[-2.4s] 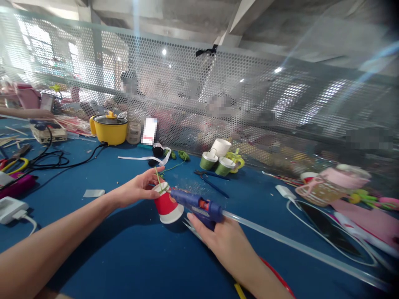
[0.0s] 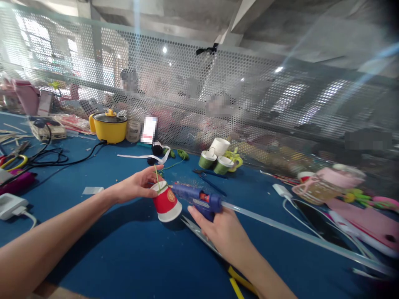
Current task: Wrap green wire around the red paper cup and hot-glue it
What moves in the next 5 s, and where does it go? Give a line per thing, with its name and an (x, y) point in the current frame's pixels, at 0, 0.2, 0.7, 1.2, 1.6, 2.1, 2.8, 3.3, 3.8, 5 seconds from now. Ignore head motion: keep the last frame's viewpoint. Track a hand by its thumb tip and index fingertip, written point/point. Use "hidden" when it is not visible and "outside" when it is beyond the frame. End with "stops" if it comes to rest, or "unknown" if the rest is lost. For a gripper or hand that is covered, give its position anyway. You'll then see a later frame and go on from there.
red paper cup: (166, 203) (167, 203) (166, 203) (166, 204) (165, 205) (165, 206) (169, 209) (173, 217) (176, 221) (167, 214)
blue hot glue gun: (201, 199) (201, 203) (201, 203) (202, 196) (210, 178) hidden hidden (204, 190) stops
green wire: (158, 177) (158, 178) (157, 177) (156, 177) (158, 178) (159, 178) (174, 173) (177, 182) (174, 183) (162, 187)
left hand: (158, 195)/(165, 167) (158, 195)/(165, 167) (158, 195)/(165, 167) (157, 196)/(165, 168) (159, 198)/(165, 167) (159, 200)/(167, 167) (159, 200)/(170, 172) (159, 207)/(174, 173) (160, 209)/(174, 173) (168, 194)/(164, 183)
right hand: (190, 205)/(191, 215) (190, 208)/(187, 210) (188, 210)/(186, 214) (191, 201)/(196, 217) (205, 179)/(208, 192) (180, 176)/(181, 183) (175, 181)/(179, 186) (176, 184)/(179, 191) (175, 187)/(181, 192) (174, 192)/(174, 198)

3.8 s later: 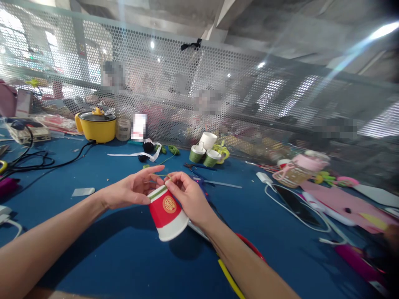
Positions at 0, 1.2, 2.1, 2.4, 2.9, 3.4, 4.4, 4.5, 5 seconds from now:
red paper cup: (167, 213) (159, 207) (156, 215) (156, 215) (161, 223) (165, 228) (166, 203) (165, 201) (161, 200)
blue hot glue gun: (199, 180) (199, 180) (199, 180) (199, 180) (199, 180) (199, 180) (203, 177) (207, 181) (196, 199)
green wire: (163, 177) (153, 182) (152, 191) (153, 190) (164, 181) (157, 192) (149, 178) stops
left hand: (150, 203)/(164, 168) (158, 188)/(155, 179) (155, 198)/(152, 192) (154, 197)/(153, 190) (156, 209)/(165, 196) (161, 216)/(169, 176) (160, 191)/(157, 161) (159, 189)/(155, 161) (159, 188)/(154, 161)
right hand: (165, 181)/(171, 185) (164, 186)/(165, 192) (159, 192)/(159, 199) (159, 190)/(161, 194) (165, 155)/(166, 152) (172, 158)/(171, 163) (195, 188)/(196, 192) (193, 192)/(192, 200) (187, 207)/(183, 206)

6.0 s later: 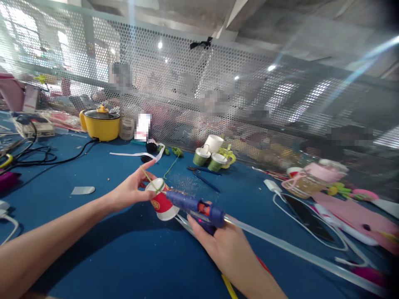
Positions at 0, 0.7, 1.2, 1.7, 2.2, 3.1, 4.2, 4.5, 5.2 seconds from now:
blue hot glue gun: (199, 209) (204, 209) (203, 209) (206, 202) (207, 202) (204, 206) hidden hidden (200, 186)
left hand: (158, 193)/(156, 162) (159, 196)/(158, 162) (158, 196)/(158, 161) (157, 197)/(160, 161) (158, 198)/(159, 161) (158, 196)/(159, 159) (157, 198)/(159, 159) (157, 196)/(159, 158) (153, 201)/(158, 162)
right hand: (193, 213)/(187, 216) (196, 212)/(190, 215) (195, 214)/(189, 216) (199, 207)/(193, 208) (199, 209)/(193, 211) (198, 210)/(191, 215) unknown

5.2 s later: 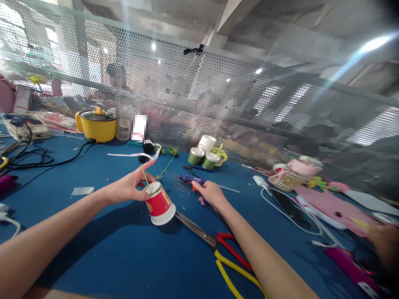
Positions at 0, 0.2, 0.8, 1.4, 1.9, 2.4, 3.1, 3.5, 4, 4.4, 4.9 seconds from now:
red paper cup: (159, 203) (160, 210) (161, 210) (164, 214) (165, 217) (164, 218) (158, 214) (156, 217) stops
green wire: (147, 179) (148, 182) (158, 172) (165, 173) (165, 174) (165, 176) (161, 179) stops
left hand: (153, 197)/(156, 161) (154, 203)/(159, 164) (153, 200)/(159, 164) (153, 203)/(162, 165) (152, 205)/(164, 166) (149, 203)/(165, 169) (158, 203)/(164, 172) (157, 200)/(163, 172) (156, 199)/(162, 172) (155, 197)/(162, 173) (153, 202)/(163, 175)
right hand: (192, 182)/(197, 190) (181, 176)/(184, 181) (159, 180)/(163, 187) (167, 182)/(171, 189) (165, 184)/(170, 190) (165, 185)/(170, 191) (163, 191)/(166, 199) (159, 195)/(163, 205) (160, 195)/(163, 203) (159, 195)/(161, 204) (159, 194)/(160, 197)

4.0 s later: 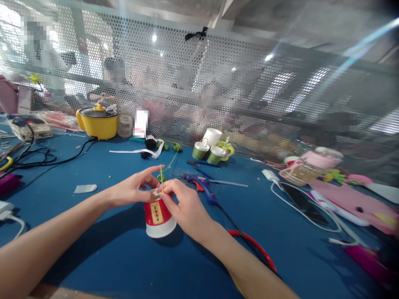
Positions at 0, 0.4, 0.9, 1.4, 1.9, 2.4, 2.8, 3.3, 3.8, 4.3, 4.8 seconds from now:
red paper cup: (159, 214) (158, 215) (157, 216) (159, 225) (166, 248) (168, 216) (170, 215) (166, 205) (163, 199) stops
blue hot glue gun: (199, 181) (199, 181) (199, 181) (199, 181) (199, 181) (199, 181) (201, 182) (209, 167) (209, 179) (200, 195) (196, 199)
green wire: (161, 175) (161, 176) (162, 178) (171, 174) (168, 183) (159, 182) (159, 182) (155, 174) (152, 172) stops
left hand: (158, 197)/(164, 168) (157, 195)/(165, 170) (155, 200)/(166, 171) (158, 211)/(170, 177) (160, 235)/(185, 195) (165, 208)/(167, 165) (166, 206)/(168, 166) (160, 198)/(164, 161) (157, 192)/(162, 159) stops
right hand: (162, 192)/(165, 201) (161, 193)/(163, 202) (161, 192)/(162, 195) (177, 143)/(176, 143) (159, 137)/(159, 138) (200, 168)/(201, 170) (205, 192)/(203, 190) (202, 178)/(206, 180) (197, 190)/(193, 192) (189, 202)/(186, 206) (189, 203)/(186, 209)

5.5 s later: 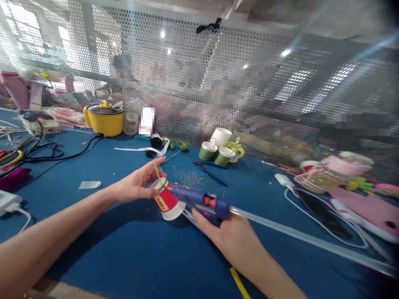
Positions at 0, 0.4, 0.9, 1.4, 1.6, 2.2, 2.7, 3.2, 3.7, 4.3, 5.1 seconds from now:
blue hot glue gun: (206, 203) (206, 203) (206, 203) (209, 194) (209, 194) (208, 200) (202, 206) (209, 186) (214, 172) (214, 176) (212, 183)
green wire: (157, 172) (156, 172) (156, 173) (156, 174) (156, 173) (156, 171) (156, 173) (156, 172) (155, 169) (157, 171) (172, 165)

